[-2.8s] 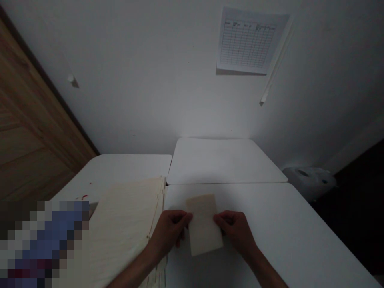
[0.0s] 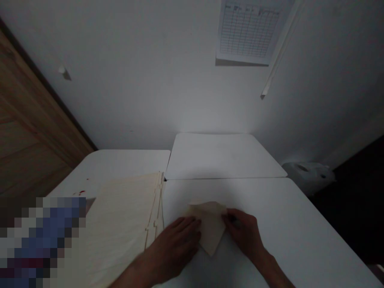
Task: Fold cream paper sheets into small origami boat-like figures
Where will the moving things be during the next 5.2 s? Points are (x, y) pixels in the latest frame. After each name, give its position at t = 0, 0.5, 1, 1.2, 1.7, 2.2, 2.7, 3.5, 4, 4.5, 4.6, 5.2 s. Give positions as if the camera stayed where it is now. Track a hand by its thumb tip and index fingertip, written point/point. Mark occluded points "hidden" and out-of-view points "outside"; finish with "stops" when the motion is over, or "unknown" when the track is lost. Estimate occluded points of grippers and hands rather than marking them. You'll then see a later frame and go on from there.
small folded cream paper sheet: (209, 226) (211, 218) (209, 226) (205, 222) (208, 228) (208, 230) (206, 227) (209, 230) (208, 210) stops
left hand: (194, 246)/(201, 241) (189, 239)/(201, 239) (189, 237)/(199, 238) (194, 242)/(199, 242) (195, 243)/(203, 238) (197, 246)/(204, 243) (195, 244)/(201, 241) (193, 242)/(200, 241) (193, 219)/(193, 225) (198, 224)/(196, 242) (199, 224)/(196, 242) (198, 222)/(195, 239)
right hand: (226, 217)/(223, 213) (224, 214)/(227, 200) (225, 218)/(223, 205) (228, 221)/(220, 220) (227, 223)/(218, 225) (226, 232)/(218, 229) (228, 234)/(219, 224) (218, 222)/(217, 225) (220, 213)/(216, 212) (218, 212)/(213, 212) (219, 211)/(213, 212) (217, 219)/(215, 219)

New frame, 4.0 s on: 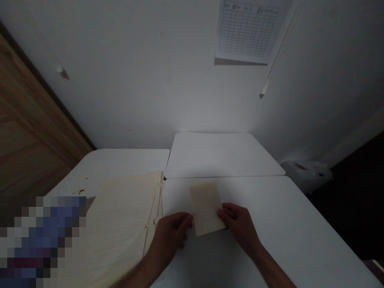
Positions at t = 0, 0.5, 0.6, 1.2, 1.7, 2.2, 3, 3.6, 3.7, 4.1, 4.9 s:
small folded cream paper sheet: (207, 208) (204, 208) (204, 208) (204, 207) (204, 207) (203, 215) stops
left hand: (193, 217)/(193, 223) (198, 222)/(195, 239) (198, 222)/(196, 239) (197, 220)/(195, 236) (196, 220)/(193, 235) (194, 231)/(198, 234) stops
right hand: (219, 211)/(216, 209) (218, 210)/(213, 210) (219, 209)/(212, 210) (216, 216)/(215, 217) (215, 219)/(216, 211) (215, 226)/(216, 204) (220, 227)/(218, 232) (223, 238)/(220, 241) (224, 239)/(220, 241) (228, 241)/(219, 236) (229, 242)/(222, 240)

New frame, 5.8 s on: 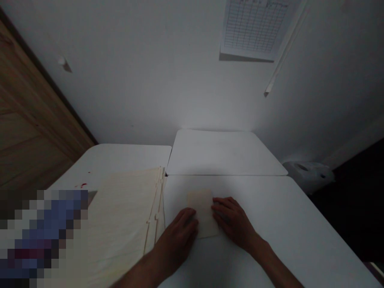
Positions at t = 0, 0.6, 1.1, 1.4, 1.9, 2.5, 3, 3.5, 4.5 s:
small folded cream paper sheet: (203, 214) (203, 214) (205, 214) (201, 222) (202, 223) (204, 216) (205, 224) (206, 227) (203, 231)
left hand: (193, 229)/(199, 227) (194, 230)/(201, 226) (188, 216)/(191, 213) (189, 209)/(190, 216) (190, 210)/(192, 222) (194, 214)/(193, 226) (196, 218)/(191, 233) (196, 217)/(193, 230) (193, 223)/(198, 216)
right hand: (216, 215)/(211, 209) (214, 206)/(213, 198) (214, 205)/(215, 194) (211, 210)/(213, 199) (212, 206)/(212, 199) (214, 203)/(213, 195) (218, 200)/(213, 202) (216, 203)/(213, 206) (213, 207)/(209, 203)

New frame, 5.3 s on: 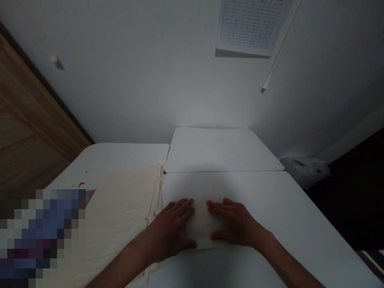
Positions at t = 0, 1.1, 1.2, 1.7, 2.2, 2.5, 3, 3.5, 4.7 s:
small folded cream paper sheet: (202, 224) (202, 223) (203, 223) (205, 226) (203, 225) (202, 225) (210, 225) (203, 225) (201, 213)
left hand: (191, 245)/(196, 211) (195, 246)/(200, 246) (200, 243)/(201, 239) (202, 252)/(212, 210) (193, 255)/(201, 205) (192, 257)/(200, 204) (205, 227)/(211, 205) (199, 239)/(201, 211) (194, 236)/(201, 229)
right hand: (213, 240)/(208, 210) (216, 253)/(209, 211) (216, 252)/(209, 211) (216, 252)/(208, 210) (216, 254)/(209, 211) (217, 255)/(209, 212) (217, 252)/(209, 205) unknown

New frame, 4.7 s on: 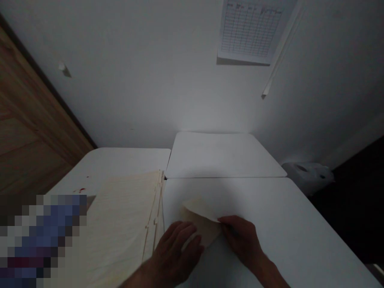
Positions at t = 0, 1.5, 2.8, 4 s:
small folded cream paper sheet: (203, 222) (201, 208) (206, 224) (204, 227)
left hand: (196, 247)/(202, 240) (193, 248)/(213, 234) (194, 271)/(206, 252) (196, 247)/(195, 247)
right hand: (224, 226)/(218, 224) (219, 224)/(208, 219) (218, 240)/(208, 215) (218, 253)/(209, 214)

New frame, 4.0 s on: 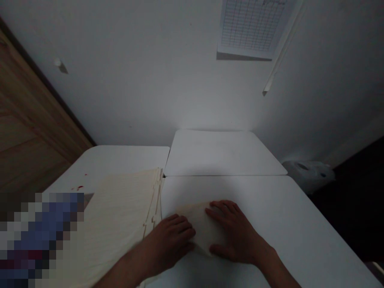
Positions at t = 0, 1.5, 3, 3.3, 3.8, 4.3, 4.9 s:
small folded cream paper sheet: (202, 225) (199, 232) (206, 228) stops
left hand: (194, 245)/(193, 245) (183, 253)/(185, 266) (195, 223)/(201, 225) (201, 233)/(203, 228) (200, 230)/(203, 228) (195, 222)/(201, 218) (197, 224)/(203, 226)

